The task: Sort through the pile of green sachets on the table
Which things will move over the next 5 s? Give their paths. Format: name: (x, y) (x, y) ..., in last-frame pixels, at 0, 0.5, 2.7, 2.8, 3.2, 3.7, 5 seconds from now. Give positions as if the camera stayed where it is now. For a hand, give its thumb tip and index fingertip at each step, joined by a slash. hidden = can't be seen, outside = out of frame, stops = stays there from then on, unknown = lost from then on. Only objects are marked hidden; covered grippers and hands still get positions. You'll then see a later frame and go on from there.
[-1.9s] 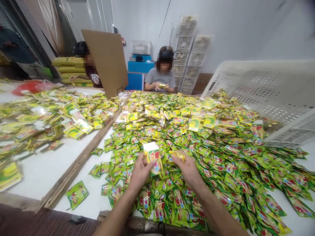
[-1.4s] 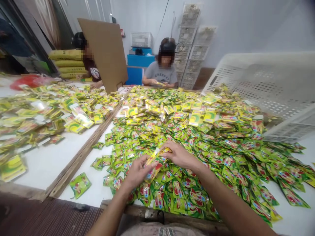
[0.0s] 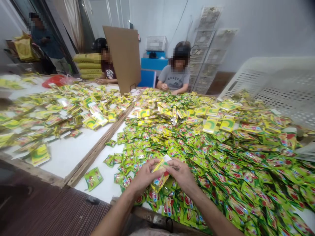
small yellow carton: (160, 174) (98, 120) hidden hidden hidden hidden hidden
small yellow carton: hidden hidden (197, 114) (186, 121) (169, 145) (156, 156) (161, 174)
yellow sachet: hidden hidden (197, 126) (191, 129) (180, 150) (164, 170) hidden
left hand: (166, 172)/(168, 166) (106, 122)/(90, 116) unknown
right hand: (163, 167)/(162, 172) (151, 139)/(154, 135) (194, 124)/(197, 123) (188, 127)/(190, 125) (178, 149)/(174, 144) (164, 174)/(160, 168) (165, 167)/(166, 166)

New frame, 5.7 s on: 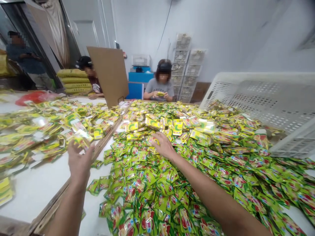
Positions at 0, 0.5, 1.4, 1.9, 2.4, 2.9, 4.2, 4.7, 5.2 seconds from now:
small yellow carton: (82, 142) (64, 160) stops
small yellow carton: (155, 140) (142, 158) (120, 178) (124, 186) (128, 186) (124, 182) (127, 183) (54, 139) hidden
yellow sachet: hidden hidden (144, 153) (135, 168) (135, 171) (129, 169) hidden hidden hidden
left hand: (97, 143)/(80, 140) (142, 159)/(141, 157) (121, 175)/(121, 172) (125, 181)/(128, 176) (128, 182)/(129, 177) (122, 177)/(122, 175) (129, 175)/(131, 170) (85, 141)/(59, 141) (145, 135)/(144, 139)
right hand: (151, 143)/(150, 136) (152, 152)/(152, 151) (140, 152)/(142, 151) (133, 171)/(136, 166) (134, 176)/(137, 176) (138, 155)/(141, 151) (132, 179)/(133, 166) (151, 149)/(148, 146) (157, 148)/(155, 142)

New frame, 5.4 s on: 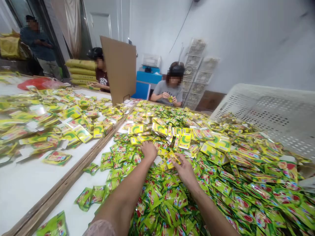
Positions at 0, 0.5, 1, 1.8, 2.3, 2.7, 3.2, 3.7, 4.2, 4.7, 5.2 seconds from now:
small yellow carton: (154, 153) (149, 172) (138, 196) (131, 206) (136, 208) (138, 208) (135, 210) (137, 212) (138, 215) (141, 217) (10, 163)
yellow sachet: (173, 159) (167, 160) (155, 190) (137, 196) (143, 198) hidden hidden hidden hidden hidden hidden
left hand: (158, 148)/(153, 144) (149, 174)/(148, 168) (135, 201)/(134, 191) (131, 211)/(130, 196) (133, 213)/(134, 200) (135, 214)/(135, 199) (135, 210)/(134, 198) (136, 209)/(135, 200) (138, 214)/(137, 205) (144, 221)/(143, 209) (93, 158)/(75, 152)
right hand: (172, 159)/(171, 154) (167, 160)/(167, 159) (152, 191)/(162, 195) (149, 190)/(152, 186) (146, 199)/(150, 196) (146, 196)/(151, 196) (145, 205)/(146, 197) (140, 217)/(143, 196) (140, 224)/(142, 191) (148, 207)/(151, 182) (164, 157)/(160, 149)

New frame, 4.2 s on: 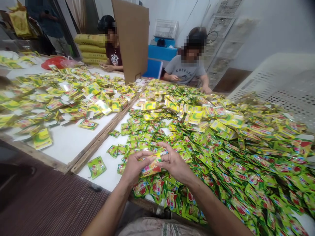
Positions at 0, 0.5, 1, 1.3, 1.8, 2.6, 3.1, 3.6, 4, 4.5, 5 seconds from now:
small yellow carton: (152, 165) (154, 167) (61, 122) (57, 127) stops
yellow sachet: hidden hidden hidden hidden (181, 143) (171, 156) (173, 157) (176, 152) (182, 122) (179, 139) (189, 142)
small yellow carton: hidden hidden hidden hidden hidden hidden hidden hidden hidden (171, 131) (170, 151)
left hand: (154, 158)/(153, 155) (158, 164)/(157, 159) (118, 122)/(104, 117) (158, 141)/(160, 133) (165, 139)/(166, 142) (165, 153)/(163, 150) (168, 152)/(163, 156) (174, 149)/(169, 148) (171, 141)/(168, 140) (167, 136)/(168, 138) (171, 151)/(171, 148)
right hand: (156, 164)/(156, 147) (161, 156)/(163, 143) (174, 128)/(171, 122) (170, 133)/(168, 130) (181, 139)/(181, 141) (172, 155)/(176, 154) (173, 154)/(174, 152) (174, 148)/(173, 146) (180, 123)/(180, 122) (178, 137)/(175, 136) (185, 144)/(183, 143)

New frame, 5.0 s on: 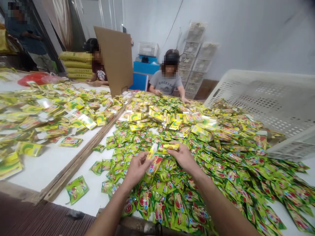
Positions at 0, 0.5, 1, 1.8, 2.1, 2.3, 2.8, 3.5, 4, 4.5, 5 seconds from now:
yellow sachet: (170, 148) (161, 153) (162, 158) hidden hidden hidden hidden hidden hidden hidden hidden
small yellow carton: (153, 159) (151, 169) (150, 170) (152, 169) (150, 169) (146, 169) hidden hidden hidden hidden hidden
small yellow carton: hidden hidden hidden hidden hidden hidden hidden (140, 147) (141, 148) (142, 149) (145, 162)
yellow sachet: hidden hidden hidden hidden hidden hidden hidden hidden hidden (157, 145) (165, 156)
left hand: (154, 159)/(154, 156) (155, 164)/(155, 161) (151, 163)/(153, 161) (151, 161)/(153, 161) (150, 160)/(152, 160) (152, 164)/(153, 161) (106, 129)/(86, 124) (142, 147)/(140, 147) (142, 146)/(141, 147) (142, 148)/(140, 144) (146, 159)/(145, 155)
right hand: (167, 150)/(165, 149) (159, 157)/(160, 152) (160, 156)/(167, 159) (158, 158)/(157, 156) (153, 165)/(153, 153) (147, 164)/(146, 152) (176, 132)/(171, 125) (157, 130)/(156, 128) (158, 130)/(158, 127) (162, 142)/(162, 142) (167, 155)/(169, 151)

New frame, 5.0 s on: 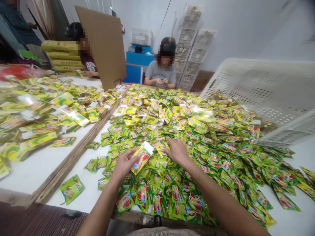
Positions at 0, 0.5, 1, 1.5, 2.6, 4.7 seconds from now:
small yellow carton: (141, 158) (142, 168) (144, 173) (138, 169) (140, 175) hidden
yellow sachet: (161, 150) (164, 151) (155, 162) (145, 157) hidden hidden
left hand: (141, 155)/(141, 151) (143, 162)/(144, 160) (144, 168)/(145, 164) (138, 164)/(138, 162) (141, 165)/(142, 162) (111, 138)/(102, 134)
right hand: (163, 149)/(165, 144) (163, 148)/(165, 147) (157, 163)/(162, 162) (153, 153)/(151, 144) (148, 156)/(150, 157) (177, 129)/(173, 122)

